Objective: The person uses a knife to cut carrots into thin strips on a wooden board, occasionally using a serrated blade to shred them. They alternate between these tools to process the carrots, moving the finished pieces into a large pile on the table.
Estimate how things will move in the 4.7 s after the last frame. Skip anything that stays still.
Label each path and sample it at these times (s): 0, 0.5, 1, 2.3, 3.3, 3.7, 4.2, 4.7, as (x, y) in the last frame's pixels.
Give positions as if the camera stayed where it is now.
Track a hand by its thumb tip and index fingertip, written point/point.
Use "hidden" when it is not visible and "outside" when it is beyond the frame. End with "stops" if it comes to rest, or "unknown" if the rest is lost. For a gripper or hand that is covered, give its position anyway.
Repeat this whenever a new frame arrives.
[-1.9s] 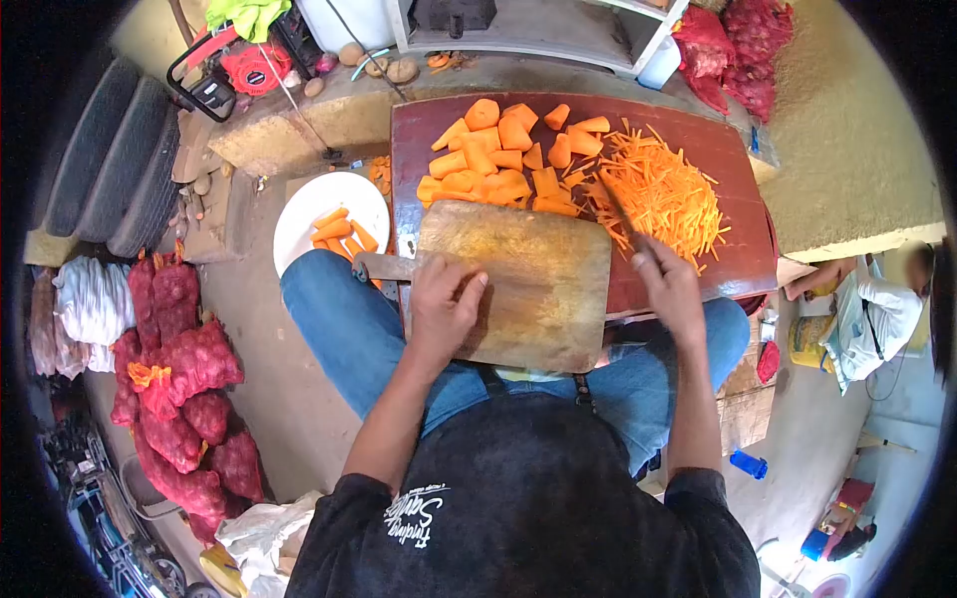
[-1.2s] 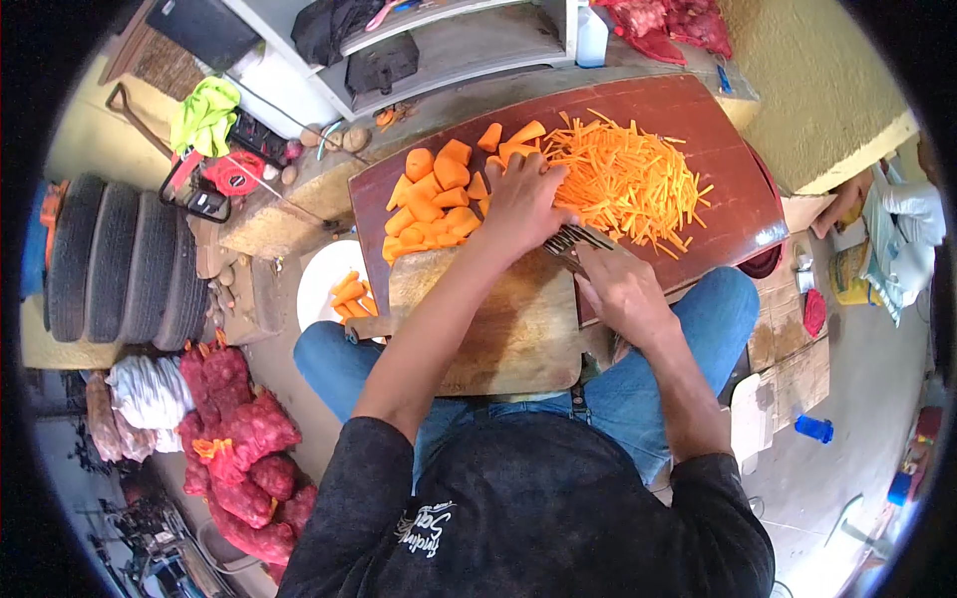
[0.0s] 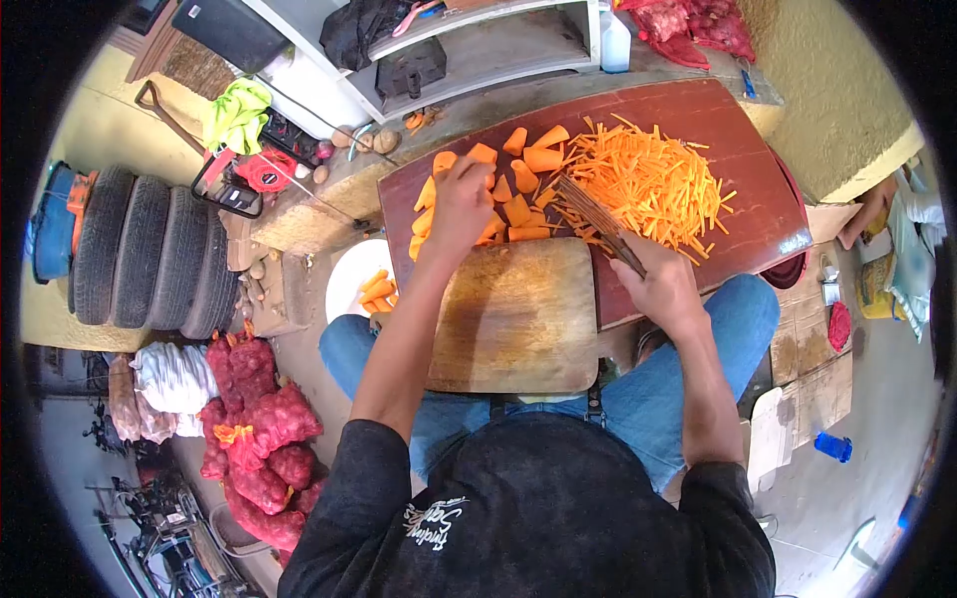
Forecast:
kitchen knife: (610, 233) (590, 233) (598, 233) (547, 271) (517, 344) (507, 328) (507, 339) (492, 324)
flat carrot slices: hidden hidden hidden (485, 297) (493, 313) stops
left hand: (484, 188)/(492, 171) (489, 224)/(490, 206) (515, 218)/(530, 192) (499, 306)/(477, 274) (497, 341)/(497, 319) (500, 338)/(500, 315) (497, 342)/(498, 319) (493, 349)/(498, 327)
right hand: (619, 264)/(620, 235) (611, 244)/(600, 240) (608, 243)/(598, 233) (567, 296)/(561, 276) (534, 396)/(535, 348) (522, 365)/(518, 326) (522, 375)/(518, 334) (507, 362)/(504, 323)

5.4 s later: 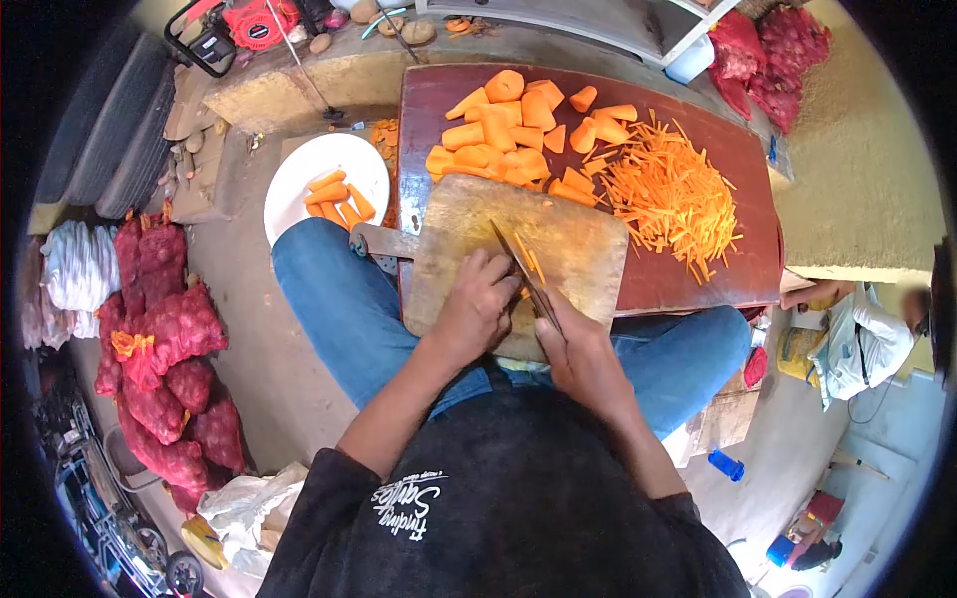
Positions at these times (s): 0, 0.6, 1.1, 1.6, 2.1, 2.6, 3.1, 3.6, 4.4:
kitchen knife: (532, 287) (534, 296) (534, 288) (533, 293) (532, 301) (678, 218) (692, 237) (687, 232) (688, 227)
left hand: (505, 303)/(518, 286) (500, 301)/(513, 282) (501, 299)/(510, 282) (500, 304)/(508, 286) (494, 264)/(493, 256) (562, 266)/(560, 250) (677, 175)/(689, 145) (655, 149)/(666, 128) (581, 181)/(586, 166)
right hand: (544, 333)/(542, 289) (543, 338)/(542, 299) (544, 322)/(543, 287) (542, 332)/(541, 293) (549, 337)/(544, 304) (673, 257)/(686, 228) (678, 276)/(686, 246) (675, 276)/(684, 248) (691, 258)/(692, 236)

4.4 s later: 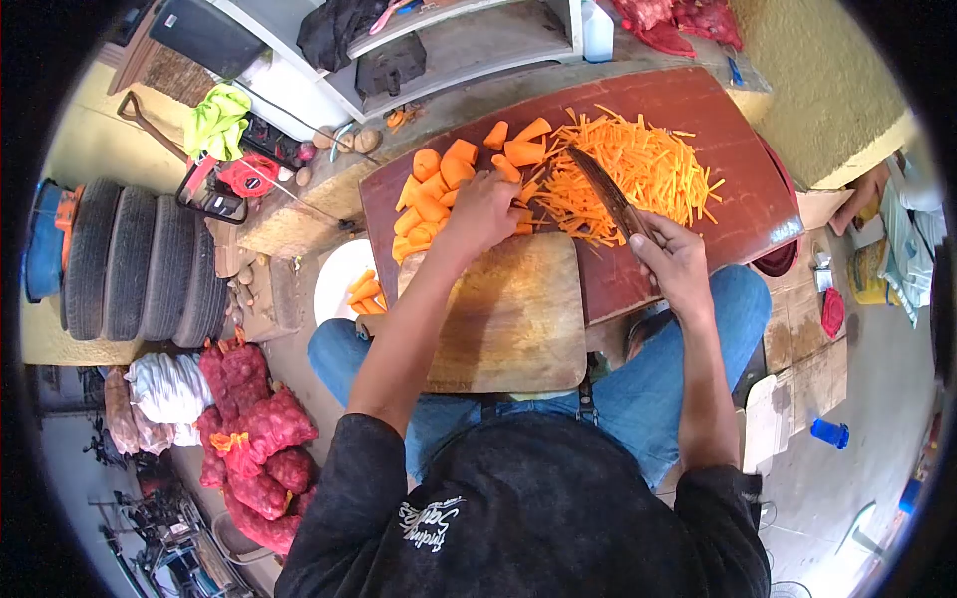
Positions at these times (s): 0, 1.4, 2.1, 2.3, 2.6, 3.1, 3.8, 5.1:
kitchen knife: (616, 208) (573, 245) (501, 335) (489, 316) (489, 325) (471, 307) (463, 310) (492, 311)
flat carrot slices: (519, 214) (475, 288) (475, 298) (476, 301) (477, 297) (477, 302) (470, 301) (467, 299)
left hand: (513, 214)/(513, 198) (482, 306)/(484, 297) (481, 331)/(481, 306) (482, 325)/(479, 303) (478, 328)/(477, 306) (474, 329)/(471, 307) (470, 323)/(468, 307) (470, 311)/(460, 307)
right hand: (630, 238)/(629, 214) (599, 279)/(593, 251) (520, 377)/(514, 332) (505, 347)/(496, 307) (502, 356)/(495, 317) (491, 335)/(477, 301) (484, 340)/(474, 306) (504, 342)/(500, 307)

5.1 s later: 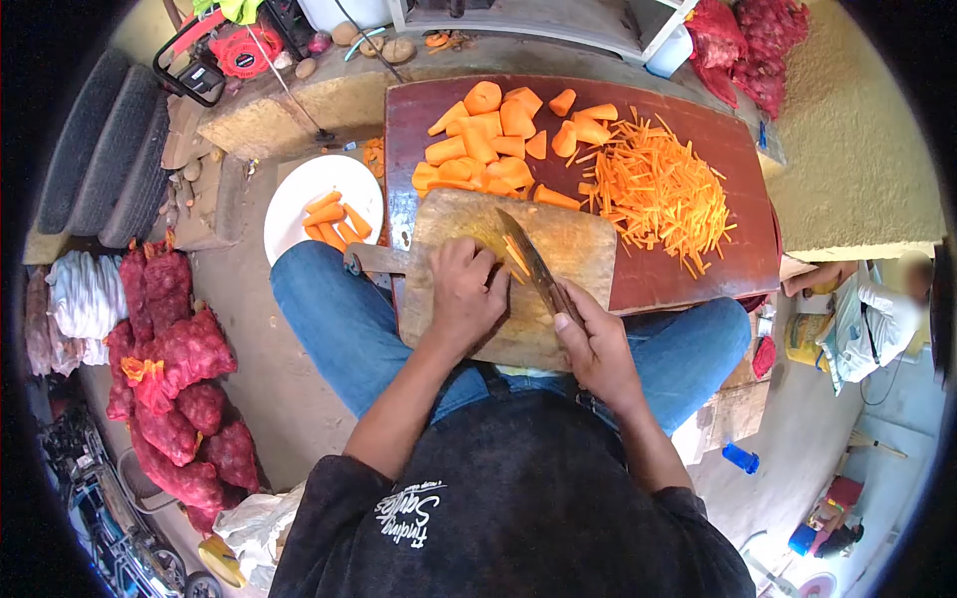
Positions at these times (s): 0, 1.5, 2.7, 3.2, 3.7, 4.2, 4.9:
kitchen knife: (547, 281) (663, 230) (659, 232) (659, 230) (630, 267) (575, 316) (540, 274)
narrow carrot slice: hidden hidden hidden (601, 142) (538, 261) (530, 262) (524, 265)
left hand: (503, 272)/(494, 265) (575, 188)/(574, 178) (613, 164)/(615, 155) (598, 158)/(608, 136) (534, 265)/(537, 244) (521, 292)/(526, 277) (522, 286)/(526, 271)
right hand: (556, 318)/(555, 279) (663, 259)/(666, 235) (657, 259)/(663, 235) (657, 257)/(662, 234) (640, 301)/(637, 270) (590, 359)/(591, 321) (557, 313)/(553, 275)

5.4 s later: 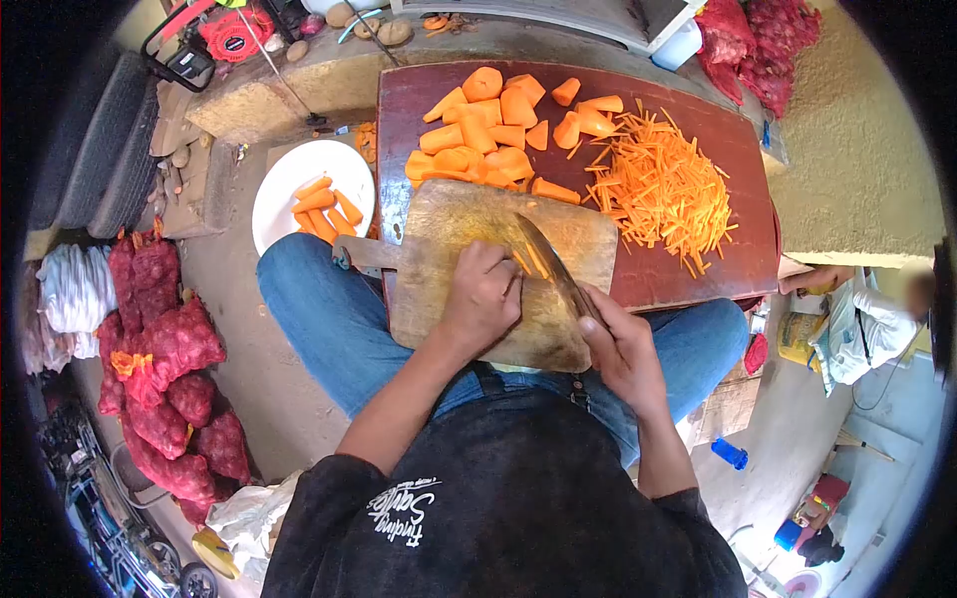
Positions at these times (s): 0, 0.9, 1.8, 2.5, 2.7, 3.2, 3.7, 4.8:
kitchen knife: (564, 280) (653, 265) (626, 297) (585, 308) (584, 305) (570, 313) (555, 331) (553, 316)
long tapered carrot chunk: (555, 191) hidden (557, 195) (520, 255) (518, 250) (503, 272) stops
left hand: (514, 277)/(517, 269) (631, 252)/(634, 222) (564, 196)/(556, 187) (512, 274)/(524, 251) (513, 275)/(541, 247) (502, 283)/(504, 267) (498, 305)/(508, 275) (499, 298)/(511, 277)
right hand: (579, 325)/(576, 286) (652, 313)/(665, 288) (628, 344)/(635, 322) (599, 347)/(591, 327) (597, 342)/(588, 321) (589, 363)/(586, 327) (579, 388)/(580, 342) (577, 371)/(576, 321)

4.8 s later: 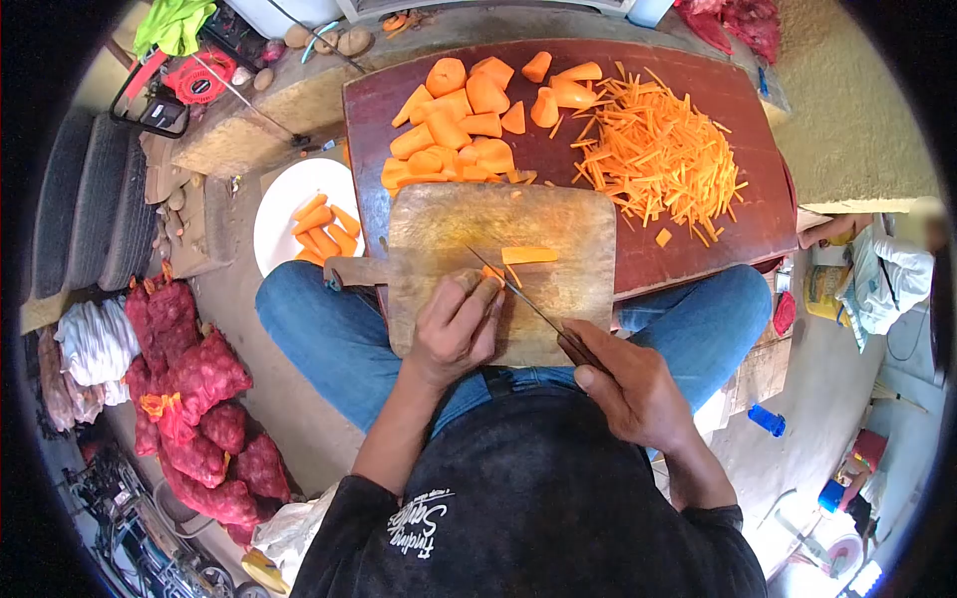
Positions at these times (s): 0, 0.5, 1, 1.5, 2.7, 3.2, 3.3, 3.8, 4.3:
kitchen knife: (544, 317) (547, 328) (534, 304) (531, 303) (531, 299) (531, 304) (524, 299) (581, 264) (604, 311)
long tapered carrot chunk: (492, 277) (490, 277) (492, 275) (489, 276) (489, 278) (490, 278) (490, 277) (526, 263) (533, 264)
left hand: (491, 300)/(497, 278) (489, 306)/(495, 283) (486, 314)/(496, 287) (481, 308)/(491, 282) (482, 301)/(493, 282) (479, 304)/(492, 282) (481, 303)/(492, 282) (511, 292)/(510, 260) (520, 284)/(531, 242)
right hand: (577, 373)/(571, 319) (585, 383)/(574, 332) (565, 348)/(554, 304) (570, 354)/(559, 302) (569, 345)/(556, 296) (562, 350)/(551, 302) (556, 345)/(542, 298) (609, 302)/(598, 259) (630, 348)/(613, 323)

